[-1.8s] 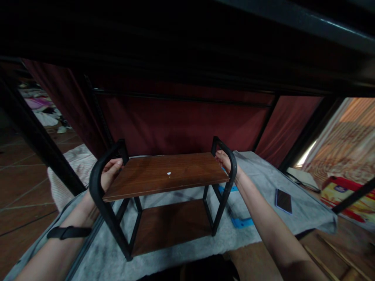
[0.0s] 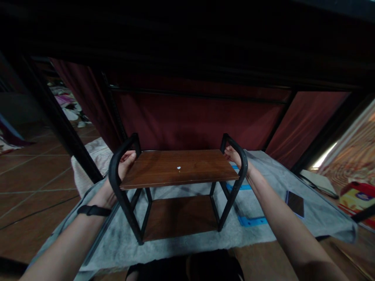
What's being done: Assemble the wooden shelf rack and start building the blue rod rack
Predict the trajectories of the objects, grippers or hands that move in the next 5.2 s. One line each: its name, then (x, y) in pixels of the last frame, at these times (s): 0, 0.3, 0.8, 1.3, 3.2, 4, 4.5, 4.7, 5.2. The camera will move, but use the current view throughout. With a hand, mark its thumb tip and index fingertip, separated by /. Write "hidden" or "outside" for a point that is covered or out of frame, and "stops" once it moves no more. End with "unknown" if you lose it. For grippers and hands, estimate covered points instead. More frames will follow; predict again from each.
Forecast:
left hand: (140, 153)/(137, 154) (137, 154)/(136, 155) (137, 155)/(137, 155) (138, 155)/(137, 155) (112, 183)/(112, 177) (115, 186)/(110, 179) (118, 186)/(114, 181) (118, 185)/(113, 181) (128, 200)/(126, 199)
right hand: (221, 150)/(225, 153) (221, 150)/(225, 153) (222, 152)/(225, 153) (222, 151)/(225, 153) (248, 174)/(243, 176) (247, 175)/(243, 177) (248, 175)/(243, 179) (248, 175)/(243, 180) (241, 192)/(238, 193)

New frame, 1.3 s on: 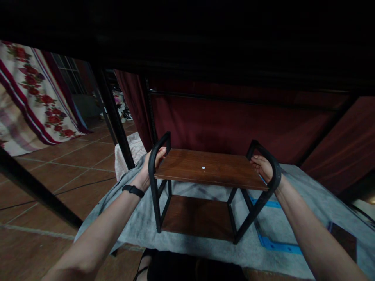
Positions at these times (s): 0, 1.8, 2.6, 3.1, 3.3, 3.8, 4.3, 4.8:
left hand: (168, 150)/(167, 150) (148, 170)/(148, 165) (150, 173)/(146, 166) (153, 173)/(149, 168) (153, 172)/(149, 168) (157, 187)/(154, 186) (160, 224)/(158, 225) (162, 224)/(159, 229)
right hand: (249, 158)/(252, 160) (281, 186)/(274, 188) (279, 187)/(273, 189) (280, 188)/(273, 191) (280, 188)/(273, 192) (267, 205)/(263, 206) (243, 239)/(240, 240) (241, 239)/(241, 245)

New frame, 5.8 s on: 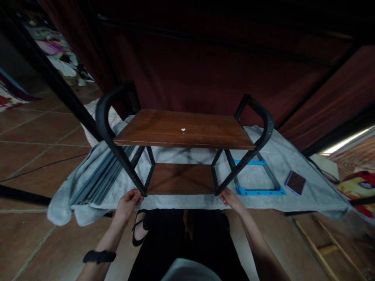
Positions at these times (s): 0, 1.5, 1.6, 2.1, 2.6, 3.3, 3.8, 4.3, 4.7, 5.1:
left hand: (144, 192)/(141, 195) (131, 175)/(131, 178) (135, 182)/(136, 185) (139, 194)/(142, 198) (136, 201)/(141, 200) (136, 199)/(141, 200) (134, 199)/(140, 200) (137, 198)/(141, 200) (142, 193)/(142, 197) (144, 192)/(141, 197)
right hand: (220, 190)/(220, 196) (226, 184)/(224, 185) (225, 189)/(223, 190) (220, 193)/(221, 197) (219, 194)/(221, 197) (220, 195)/(222, 198) (220, 194)/(222, 198) (218, 193)/(220, 197) stops

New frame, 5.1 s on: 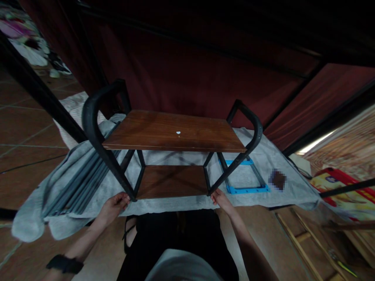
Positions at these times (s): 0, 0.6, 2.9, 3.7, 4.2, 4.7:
left hand: (134, 197)/(130, 202) (133, 198)/(130, 198) (144, 166)/(141, 170) stops

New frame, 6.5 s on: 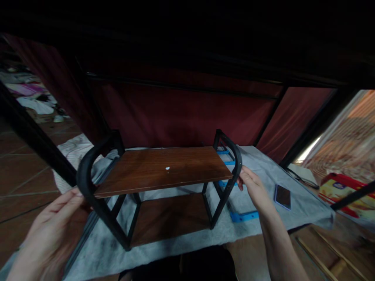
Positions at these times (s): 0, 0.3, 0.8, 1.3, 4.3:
left hand: (88, 192)/(89, 189) (88, 197)/(86, 194) (84, 198)/(86, 195) (84, 197)/(85, 194) (82, 207)/(91, 196)

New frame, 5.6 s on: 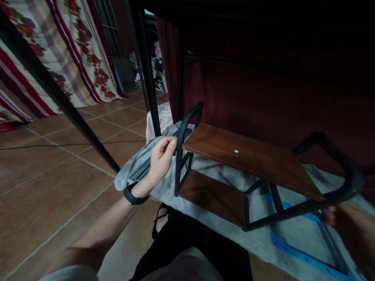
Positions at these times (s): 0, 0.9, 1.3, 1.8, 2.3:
small metal hex key: hidden hidden outside (371, 179) (361, 159)
left hand: (176, 142)/(178, 144) (176, 126)/(179, 125) (183, 120)/(180, 120) (182, 115)/(188, 111) (183, 112)/(187, 117)

